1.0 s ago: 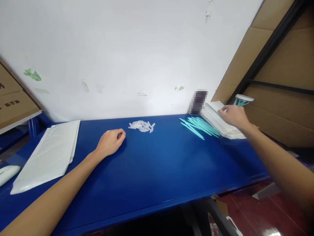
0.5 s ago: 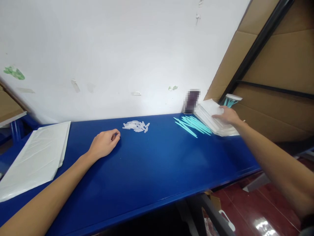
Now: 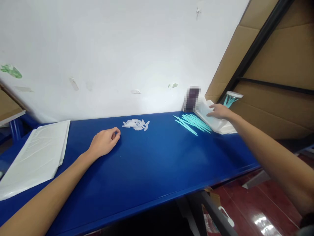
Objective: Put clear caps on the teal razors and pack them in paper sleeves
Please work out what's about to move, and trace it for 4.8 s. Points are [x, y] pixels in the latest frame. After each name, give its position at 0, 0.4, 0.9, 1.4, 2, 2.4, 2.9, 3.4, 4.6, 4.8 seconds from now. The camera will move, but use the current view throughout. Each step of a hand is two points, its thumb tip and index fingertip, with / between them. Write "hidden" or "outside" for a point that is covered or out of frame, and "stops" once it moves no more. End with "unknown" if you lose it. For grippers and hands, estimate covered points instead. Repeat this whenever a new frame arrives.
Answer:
pile of teal razors: [194, 123] [194, 123] [194, 123] [192, 124] [184, 128] [184, 129] [184, 129] [183, 129] [178, 128] [178, 128]
small bunch of teal razors: hidden hidden hidden hidden hidden hidden hidden hidden [166, 138] [154, 145]
right hand: [206, 114]/[209, 109] [204, 117]/[210, 103] [196, 114]/[200, 115] [191, 119]/[192, 119] [186, 118]/[186, 120] [200, 130]/[199, 128] [182, 122]/[187, 124] [178, 119]/[184, 123] [168, 141]/[169, 140] [158, 149]/[157, 147]

